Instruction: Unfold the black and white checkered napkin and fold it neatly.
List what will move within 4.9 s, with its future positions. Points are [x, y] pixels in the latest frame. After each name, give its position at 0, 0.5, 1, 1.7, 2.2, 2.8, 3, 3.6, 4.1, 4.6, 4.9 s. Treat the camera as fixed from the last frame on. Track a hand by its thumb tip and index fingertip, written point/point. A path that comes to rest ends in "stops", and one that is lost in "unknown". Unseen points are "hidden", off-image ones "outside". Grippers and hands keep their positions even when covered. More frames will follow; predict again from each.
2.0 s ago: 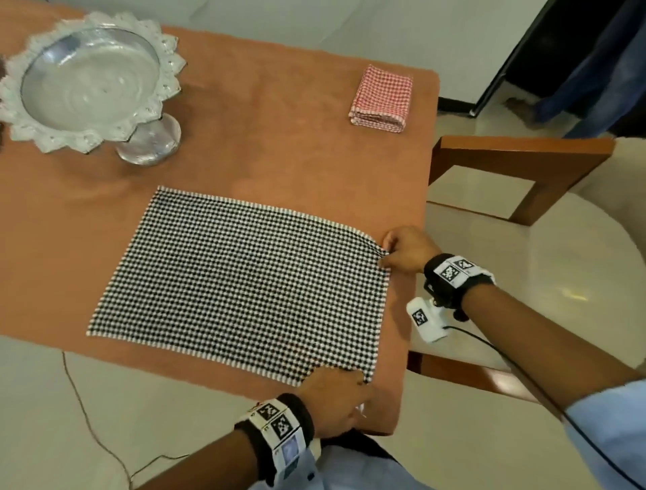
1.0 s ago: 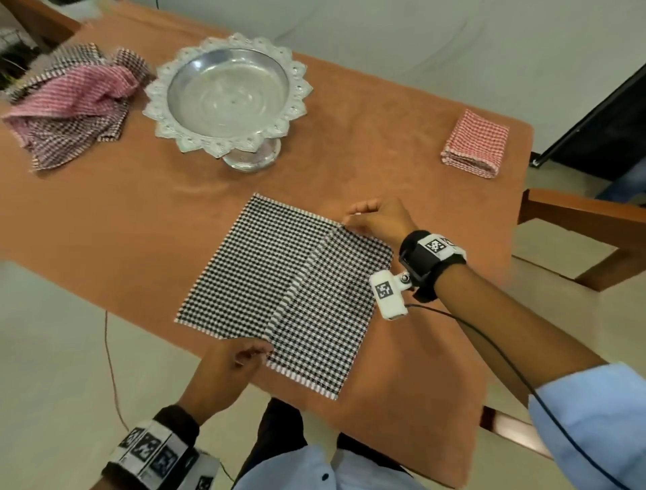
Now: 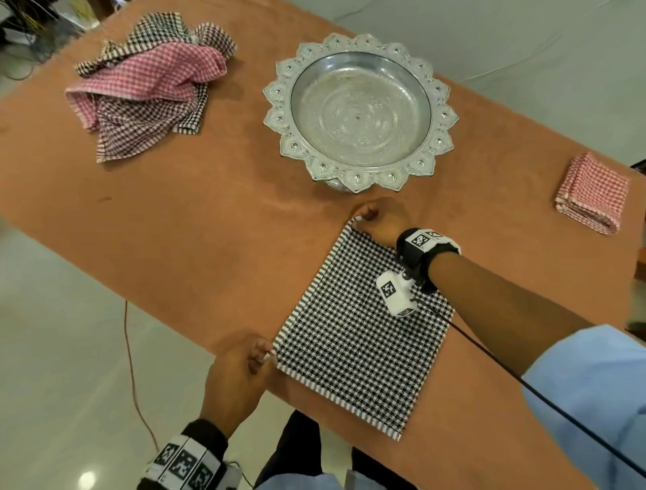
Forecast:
black and white checkered napkin: [361, 331] [361, 327] [369, 323] [371, 321] [372, 316] [373, 324] [373, 322] [368, 324] [376, 332] [357, 356] [355, 359]
left hand: [276, 359]/[275, 355] [271, 355]/[268, 354] [340, 253]/[339, 236] [353, 272]/[350, 250] [329, 372]/[337, 334] [319, 330]/[323, 293] [351, 266]/[350, 245] [354, 224]/[352, 224] [346, 242]/[357, 239] [269, 354]/[292, 354] [268, 354]/[283, 354]
right hand: [354, 224]/[356, 224] [357, 219]/[362, 216] [455, 281]/[461, 270] [431, 313]/[449, 283] [337, 385]/[355, 340] [414, 382]/[428, 344] [437, 317]/[456, 291] [451, 291]/[460, 284] [464, 308]/[468, 307] [410, 416]/[412, 417] [405, 429]/[408, 430]

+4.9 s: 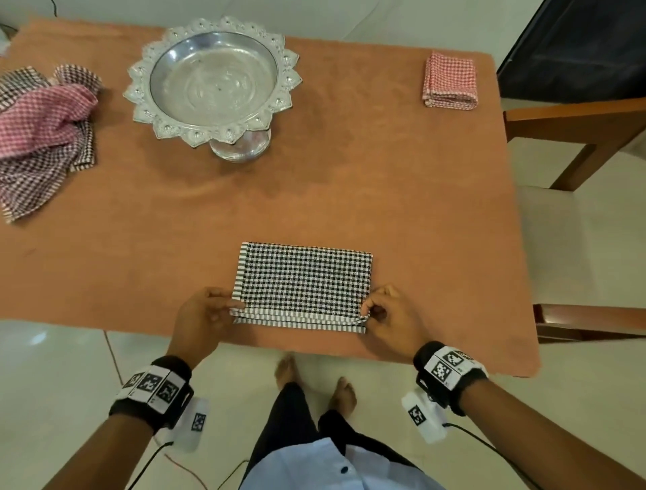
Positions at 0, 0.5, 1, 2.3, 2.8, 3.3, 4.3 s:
black and white checkered napkin: [303, 286] [302, 287] [299, 285] [299, 285] [302, 282] [302, 281] [259, 286]
left hand: [228, 314]/[239, 308] [221, 324]/[240, 315] [267, 307]/[276, 274] [252, 294]/[253, 275] [355, 347]/[369, 320] [357, 326]/[363, 312] [232, 311]/[236, 300]
right hand: [364, 321]/[363, 318] [361, 329]/[358, 326] [311, 300]/[314, 279] [367, 270]/[372, 248] [357, 265]/[359, 256] [357, 259]/[367, 259] [240, 250]/[238, 249]

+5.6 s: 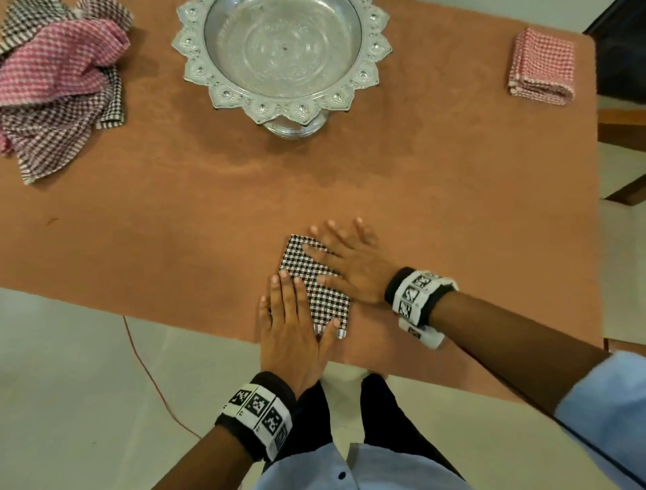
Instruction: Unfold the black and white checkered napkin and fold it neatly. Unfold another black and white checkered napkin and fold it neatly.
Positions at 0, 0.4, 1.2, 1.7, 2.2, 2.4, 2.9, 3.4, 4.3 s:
black and white checkered napkin: [316, 285] [318, 285] [408, 295] [529, 317] [526, 313] [528, 315] [535, 326] stops
black and white checkered napkin: [28, 15] [28, 15] [28, 15] [28, 15] [28, 15] [28, 15] [28, 15] [28, 15] [29, 63]
left hand: [334, 318]/[296, 284] [308, 308]/[286, 273] [346, 320]/[345, 293] [438, 350]/[455, 307] [439, 348]/[461, 311] [439, 354]/[457, 311] [303, 333]/[307, 291] [44, 290]/[56, 270] outside
right hand: [320, 276]/[307, 241] [340, 274]/[345, 235] [431, 296]/[437, 286] [562, 324]/[569, 308] [562, 322]/[562, 297] [567, 328]/[576, 304] [404, 314]/[405, 295] [111, 260]/[109, 240] outside

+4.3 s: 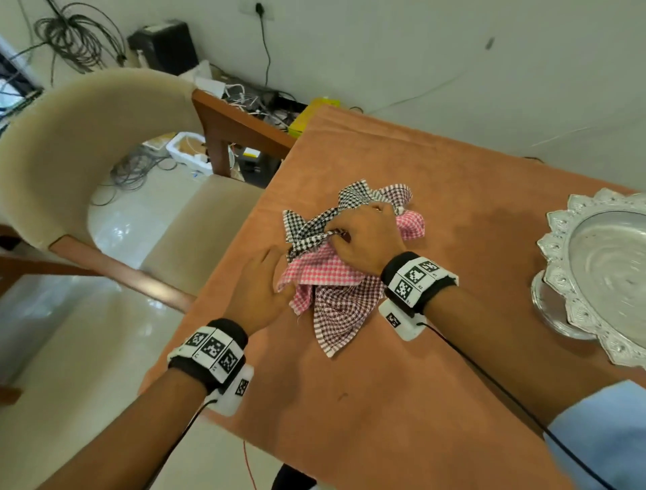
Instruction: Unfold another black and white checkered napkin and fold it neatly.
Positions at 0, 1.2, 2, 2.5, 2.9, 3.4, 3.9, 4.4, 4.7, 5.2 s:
black and white checkered napkin: [318, 224] [337, 243] [264, 287] [225, 297] [209, 253] [386, 342] outside outside [638, 488] [549, 469]
left hand: [297, 282]/[293, 249] [320, 248]/[316, 240] [254, 371]/[224, 291] [118, 306]/[141, 296] outside [122, 357]/[147, 332] [475, 446]/[460, 424] [577, 425]/[567, 407] outside outside
right hand: [331, 233]/[328, 232] [332, 222]/[323, 223] [274, 282]/[277, 282] [260, 272]/[253, 274] [385, 159]/[375, 157] outside outside outside outside outside

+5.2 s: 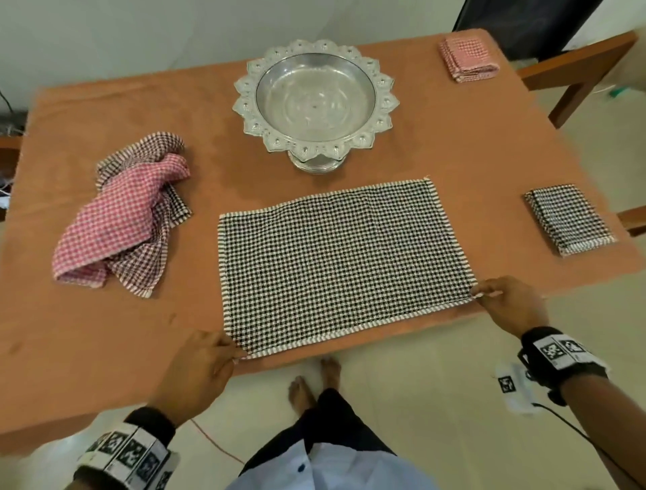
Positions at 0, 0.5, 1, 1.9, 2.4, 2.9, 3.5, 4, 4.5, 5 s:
black and white checkered napkin: [341, 265] [339, 264] [339, 264] [339, 264] [339, 264] [339, 264] [339, 264] [339, 264] [329, 271] [343, 268]
left hand: [235, 364]/[247, 359] [269, 334]/[267, 300] [283, 339]/[264, 300] [283, 299]/[249, 261] [342, 268]/[331, 225] [268, 235]/[246, 212] [270, 234]/[254, 209] [236, 275]/[227, 265] [240, 341]/[222, 322] [255, 338]/[259, 328]
right hand: [480, 298]/[472, 294] [342, 305]/[342, 289] [372, 301]/[384, 271] [400, 249]/[405, 225] [331, 244]/[323, 221] [390, 207]/[394, 185] [298, 234]/[294, 212] [300, 216]/[279, 202] [237, 227]/[207, 229] [253, 213]/[243, 217]

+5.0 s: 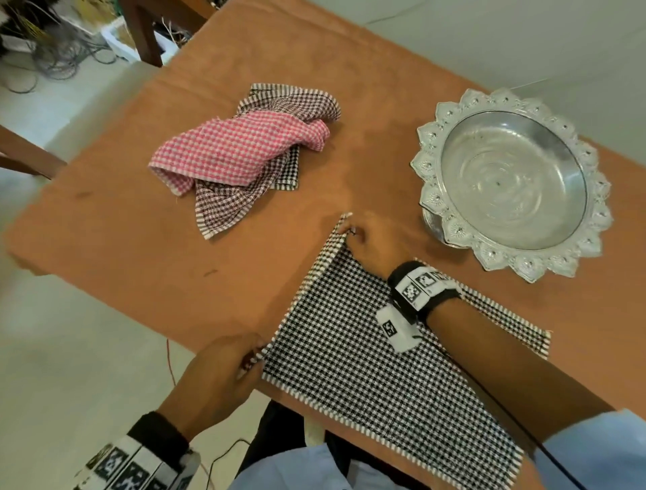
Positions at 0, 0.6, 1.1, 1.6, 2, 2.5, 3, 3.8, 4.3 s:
black and white checkered napkin: [394, 364] [441, 378] [456, 383] [461, 385] [457, 382] [471, 392] [464, 379] [450, 383] [458, 379]
left hand: [265, 364]/[275, 359] outside/[461, 478] outside outside outside outside/[466, 448] [464, 474]/[413, 404] [462, 482]/[410, 405] [445, 456]/[426, 402]
right hand: [351, 237]/[339, 233] [506, 316]/[499, 316] [539, 336]/[535, 326] [548, 342]/[548, 334] [542, 343]/[540, 336] [558, 350]/[552, 336] [415, 420]/[391, 379] [516, 376]/[505, 336] [464, 453]/[452, 403]

